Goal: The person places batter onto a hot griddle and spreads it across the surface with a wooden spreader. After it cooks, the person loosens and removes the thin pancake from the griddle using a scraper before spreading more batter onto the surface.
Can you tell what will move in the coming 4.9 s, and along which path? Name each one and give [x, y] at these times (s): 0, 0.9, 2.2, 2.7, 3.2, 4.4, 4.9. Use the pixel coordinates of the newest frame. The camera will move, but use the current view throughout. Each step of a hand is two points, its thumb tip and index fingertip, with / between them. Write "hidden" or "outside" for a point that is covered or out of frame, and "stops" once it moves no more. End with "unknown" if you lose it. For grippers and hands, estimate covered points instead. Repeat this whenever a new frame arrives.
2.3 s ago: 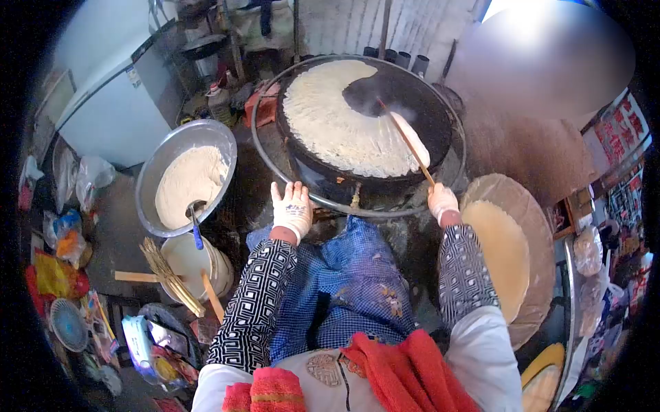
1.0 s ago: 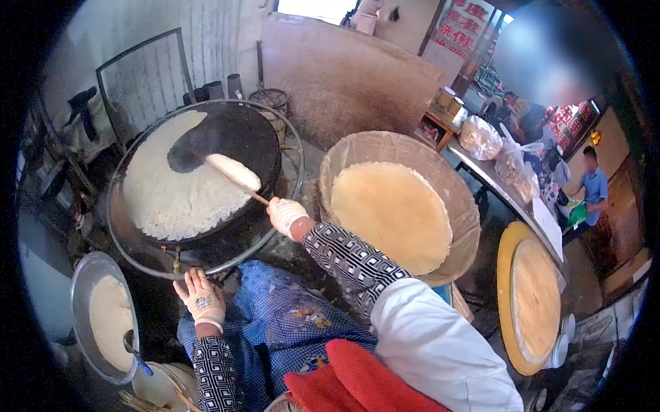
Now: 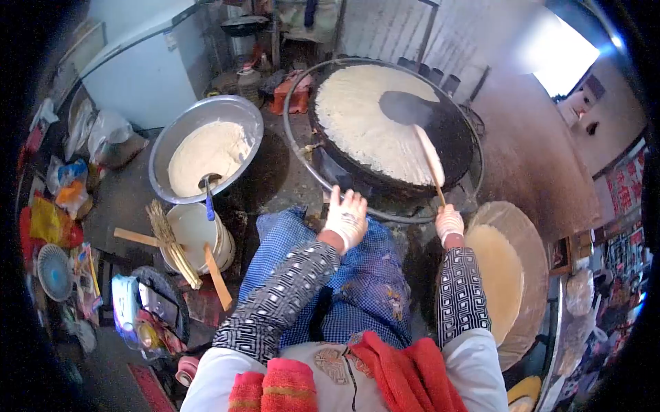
long wooden spreader stick: [430, 167] [434, 166] [438, 174] [421, 177] [429, 168] [435, 177] [439, 182]
round rotating griddle with ring rail: [390, 129] [389, 132] [401, 142] [401, 145] [389, 144] [393, 144] [409, 149]
lump of white dough: [431, 157] [434, 155] [439, 163] [432, 165] [434, 166] [438, 168] [440, 175]
left hand: [360, 219]/[357, 198] [336, 204]/[336, 185] [343, 212]/[343, 195] [363, 224]/[362, 203] [351, 216]/[351, 203] [371, 230]/[370, 212] [357, 222]/[358, 208]
right hand: [439, 206]/[443, 211] [443, 207]/[448, 210] [445, 212]/[446, 217] [436, 216]/[440, 219] [439, 216]/[444, 217] [441, 213]/[445, 217] [443, 222]/[444, 227]

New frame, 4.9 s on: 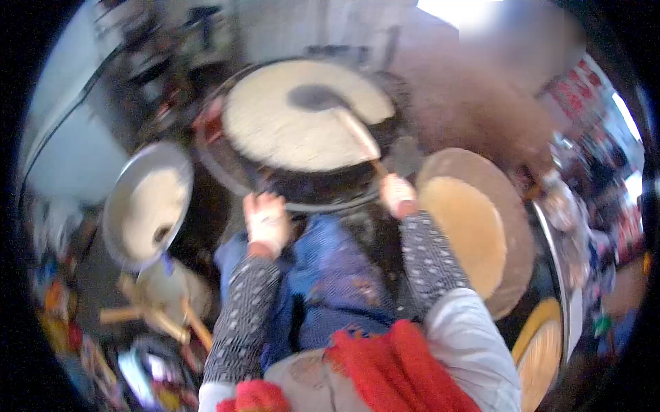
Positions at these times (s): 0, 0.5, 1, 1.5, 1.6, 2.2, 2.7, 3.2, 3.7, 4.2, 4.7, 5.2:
long wooden spreader stick: [361, 142] [339, 145] [364, 145] [334, 151] [363, 149] [354, 152] [360, 191] [358, 175] [364, 151] [342, 147] [352, 138] [358, 148]
round rotating griddle with ring rail: [307, 121] [327, 118] [316, 122] [309, 129] [310, 129] [308, 128] [314, 128] [315, 124] [322, 116] [311, 124] [308, 127] [327, 122]
lump of white dough: [359, 134] [361, 137] [362, 136] [356, 138] [359, 137] [351, 140] [346, 146] [331, 138] [346, 128] [336, 126] [335, 118] [339, 120]
left hand: [282, 217]/[279, 202] [276, 219]/[265, 197] [292, 225]/[285, 204] [275, 215]/[266, 197] [274, 216]/[261, 196] [304, 219]/[300, 204] [281, 214]/[272, 199] [303, 219]/[297, 202] [288, 212]/[278, 193] [257, 200]/[251, 184] [313, 224]/[307, 205] [296, 220]/[290, 200]
right hand: [382, 181]/[386, 186] [380, 184]/[384, 187] [384, 179]/[390, 183] [379, 185]/[385, 188] [382, 183]/[388, 186] [379, 187]/[386, 190] [409, 244]/[415, 243] [404, 220]/[411, 218] [409, 194]/[414, 194] [398, 184]/[401, 188] [387, 175]/[394, 176] [391, 181]/[397, 181]

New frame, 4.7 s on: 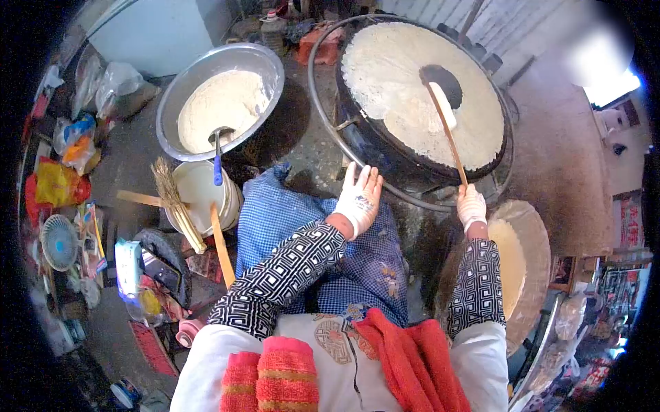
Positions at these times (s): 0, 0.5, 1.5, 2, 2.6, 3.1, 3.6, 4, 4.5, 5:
long wooden spreader stick: [449, 134] [450, 147] [470, 153] [456, 147] [468, 147] [458, 159] [472, 155] [466, 165] [490, 189] [501, 189]
round rotating griddle with ring rail: [420, 102] [431, 106] [451, 113] [446, 109] [446, 113] [444, 121] [445, 122] [446, 130] [455, 145] [457, 149]
lump of white dough: [443, 106] [447, 110] [468, 115] [460, 108] [463, 105] [467, 116] [476, 119] [479, 130] [485, 145] [508, 157]
left hand: [373, 196]/[377, 176] [359, 184]/[363, 161] [389, 214]/[389, 189] [361, 186]/[360, 162] [376, 177]/[379, 156] [362, 210]/[367, 181] [383, 218]/[386, 194] [380, 201]/[378, 196] [371, 180]/[367, 181] [370, 170]/[366, 171]
right hand: [461, 189]/[466, 193] [461, 196]/[465, 199] [473, 209]/[475, 213] [470, 203]/[470, 207] [475, 204]/[478, 208] [468, 204]/[467, 208] [473, 208]/[473, 209] [478, 216]/[480, 219] [498, 240]/[500, 242] [502, 240]/[502, 228]

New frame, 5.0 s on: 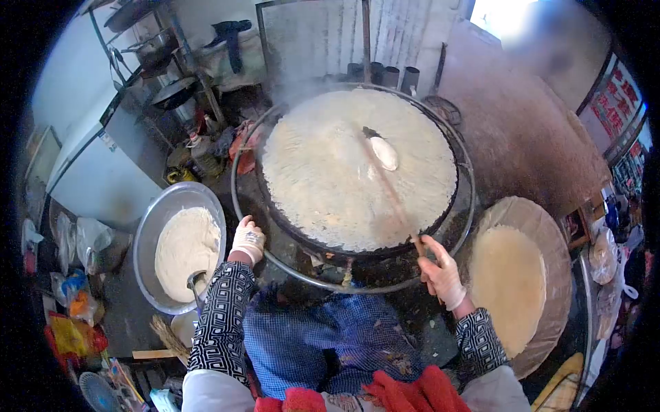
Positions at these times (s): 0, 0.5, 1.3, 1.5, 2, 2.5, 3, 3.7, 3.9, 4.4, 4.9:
long wooden spreader stick: [394, 197] [389, 203] [358, 236] [378, 239] [364, 240] [355, 224] [373, 203] [415, 190] [406, 200] [405, 239] [330, 220]
metal ladle with blue handle: [196, 291] [196, 291] [192, 294] [181, 305] [206, 242] [334, 205] [258, 237] [194, 281] [191, 277] [202, 277] [202, 277]
lump of white dough: [384, 153] [368, 144] [335, 169] [346, 173] [352, 171] [341, 165] [261, 191] [196, 264] [196, 265] [203, 260] [203, 260]
left hand: [256, 240]/[257, 241] [352, 301]/[348, 287] [200, 318]/[195, 317] [192, 328]/[192, 327] [208, 304]/[210, 293] [360, 251]/[352, 238] [246, 275]/[245, 290] [185, 298]/[185, 296] [191, 284]/[179, 274] [291, 273]/[289, 268] [344, 287]/[343, 262]
right hand: [422, 258]/[423, 241] [400, 243]/[399, 231] [362, 278]/[361, 261] [369, 298]/[372, 283] [365, 296]/[367, 280] [365, 289]/[364, 274] [391, 266]/[389, 250] [407, 260]/[407, 246] [418, 265]/[419, 248] [400, 294]/[398, 276] [369, 274]/[367, 257]

